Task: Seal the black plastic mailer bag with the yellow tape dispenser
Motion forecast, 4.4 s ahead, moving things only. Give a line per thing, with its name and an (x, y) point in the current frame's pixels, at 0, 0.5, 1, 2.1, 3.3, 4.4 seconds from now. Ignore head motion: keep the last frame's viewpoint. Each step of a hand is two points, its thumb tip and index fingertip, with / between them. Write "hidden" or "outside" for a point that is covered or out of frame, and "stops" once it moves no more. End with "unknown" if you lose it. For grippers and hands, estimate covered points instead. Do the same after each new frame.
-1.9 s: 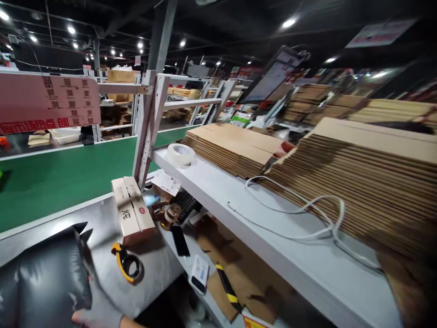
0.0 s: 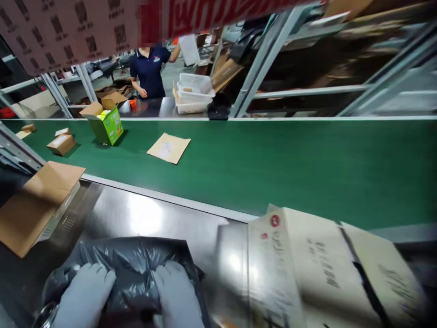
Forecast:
black plastic mailer bag: (126, 278) (143, 294) (153, 277) (151, 286) (152, 298) (148, 275)
left hand: (97, 301)/(114, 278) outside/(77, 238) (98, 292)/(116, 269) (104, 278)/(115, 277) (119, 327)/(133, 280) (101, 278)/(99, 249)
right hand: (156, 311)/(145, 280) (163, 304)/(154, 280) (146, 291)/(145, 278) (143, 319)/(134, 294) outside/(124, 290) (117, 305)/(123, 288)

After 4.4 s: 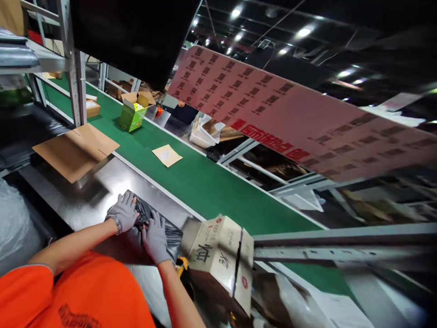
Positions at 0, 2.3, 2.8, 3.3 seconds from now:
black plastic mailer bag: (145, 225) (143, 237) stops
yellow tape dispenser: (182, 266) (158, 214) (163, 224) (221, 270)
left hand: (136, 211)/(134, 198) (140, 183)/(141, 197) (110, 191)/(110, 197) (115, 195)/(116, 187)
right hand: (145, 225)/(145, 221) (160, 228)/(160, 207) (161, 229)/(152, 212) (233, 272)/(225, 248)

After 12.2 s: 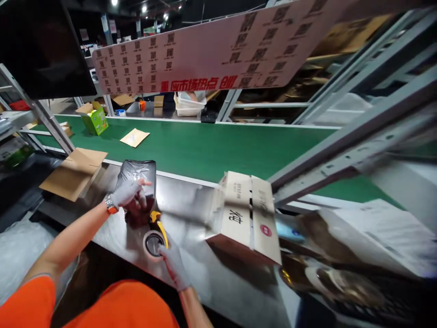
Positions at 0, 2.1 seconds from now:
black plastic mailer bag: (137, 189) (118, 188)
yellow tape dispenser: (156, 238) (149, 209)
left hand: (144, 179)/(148, 186) (131, 191)/(131, 202)
right hand: (158, 249)/(154, 231) (163, 219)/(157, 202)

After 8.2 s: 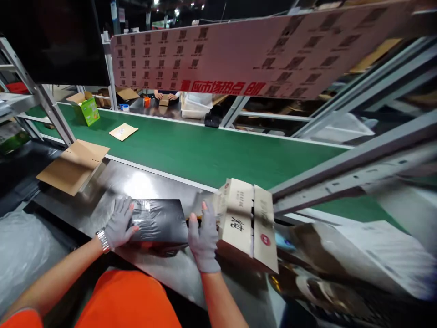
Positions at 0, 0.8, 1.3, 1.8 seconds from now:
black plastic mailer bag: (154, 224) (143, 218) (144, 217) (147, 223)
left hand: (135, 227)/(133, 206) (145, 228)/(152, 216) (144, 228)/(151, 218) (141, 224)/(142, 220)
right hand: (188, 212)/(200, 198) (155, 219)/(165, 211) unknown

